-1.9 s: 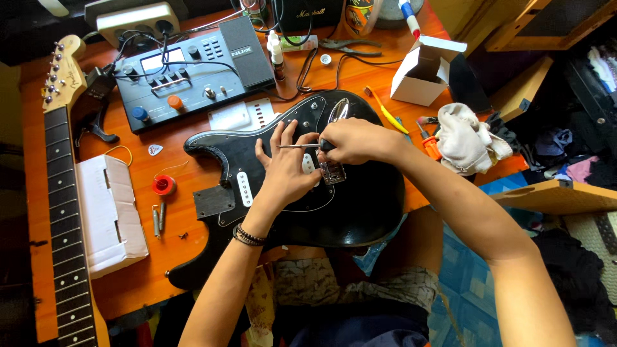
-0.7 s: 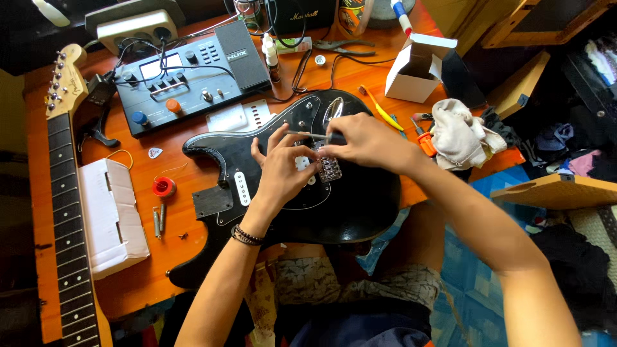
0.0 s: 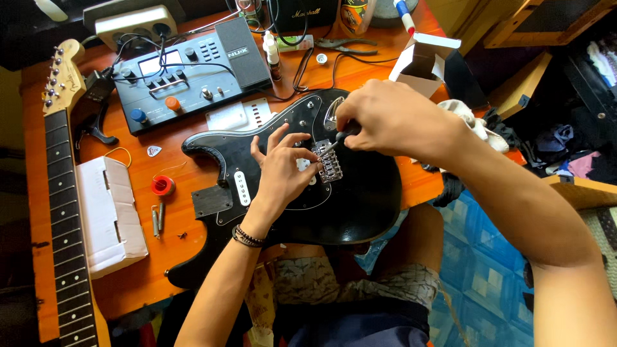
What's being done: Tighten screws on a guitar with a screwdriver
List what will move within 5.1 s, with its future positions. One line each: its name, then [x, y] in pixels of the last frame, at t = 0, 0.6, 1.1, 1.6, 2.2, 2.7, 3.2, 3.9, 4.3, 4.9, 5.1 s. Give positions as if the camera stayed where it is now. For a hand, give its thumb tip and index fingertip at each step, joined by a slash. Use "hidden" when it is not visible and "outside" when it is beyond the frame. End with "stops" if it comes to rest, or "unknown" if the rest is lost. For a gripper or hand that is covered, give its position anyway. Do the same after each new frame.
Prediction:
black-handled screwdriver: [340, 138] [330, 141] [327, 142] [320, 139] [311, 135] [313, 134] [314, 134] [316, 147] [316, 143] [311, 134] [316, 146]
right hand: [344, 138]/[343, 130] [337, 144]/[333, 139] [335, 143]/[332, 135] [317, 137]/[320, 129] [320, 131]/[309, 124] [302, 140]/[317, 107] [307, 141]/[318, 109] [296, 134]/[327, 118] [297, 129]/[336, 119] [306, 141]/[312, 110] [298, 136]/[334, 122]

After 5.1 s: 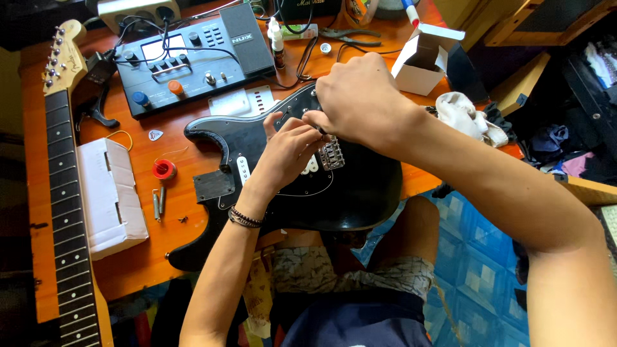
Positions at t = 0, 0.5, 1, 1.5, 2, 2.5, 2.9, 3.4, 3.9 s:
left hand: [325, 142]/[325, 145] [324, 142]/[324, 143] [323, 144]/[325, 145] [324, 142]/[326, 143] [335, 174]/[326, 124] [332, 166]/[322, 135] [331, 169]/[320, 137] [334, 167]/[324, 139] [333, 168]/[319, 143]
right hand: [303, 119]/[340, 107] [301, 112]/[346, 113] [299, 117]/[340, 115] [309, 117]/[344, 121] [312, 119]/[338, 109] [312, 128]/[331, 112] [329, 130]/[328, 112] [317, 132]/[315, 107] [321, 127]/[320, 109]

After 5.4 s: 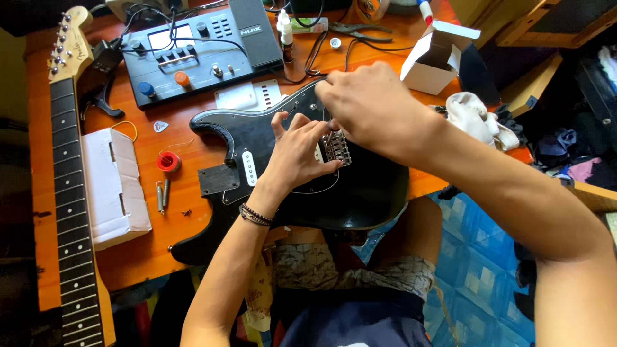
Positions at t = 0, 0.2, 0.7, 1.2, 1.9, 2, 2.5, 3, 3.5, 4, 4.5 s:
black-handled screwdriver: [327, 118] [328, 124] [324, 130] [327, 134] [328, 137] [330, 129] hidden hidden hidden [329, 136] hidden
right hand: [337, 124]/[335, 101] [317, 106]/[348, 105] [318, 108]/[339, 117] [315, 122]/[341, 108] [319, 108]/[350, 108] [322, 127]/[342, 100] [320, 123]/[338, 93] [321, 120]/[345, 116] [321, 116]/[346, 116] [326, 118]/[355, 113] [316, 115]/[342, 115]

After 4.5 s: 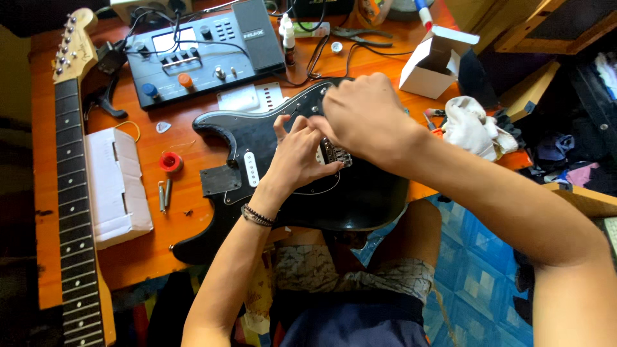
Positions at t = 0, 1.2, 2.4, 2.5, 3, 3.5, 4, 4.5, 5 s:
right hand: [318, 115]/[343, 116] [337, 130]/[337, 109] [331, 128]/[343, 109] [316, 119]/[341, 113] [334, 127]/[339, 110] [339, 129]/[334, 107] [336, 149]/[337, 119] [322, 122]/[347, 112] [339, 133]/[340, 110]

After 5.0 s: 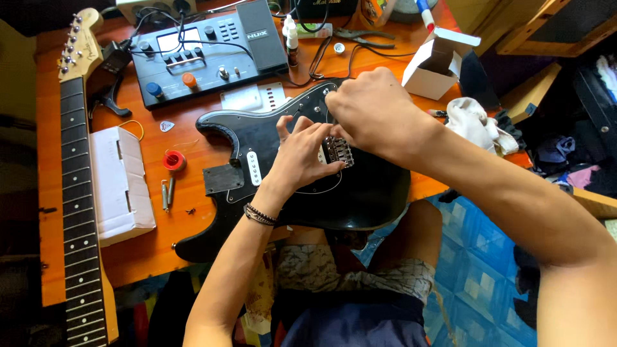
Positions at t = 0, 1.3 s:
black-handled screwdriver: [334, 125] [332, 140]
right hand: [341, 133]/[343, 110] [323, 123]/[346, 115]

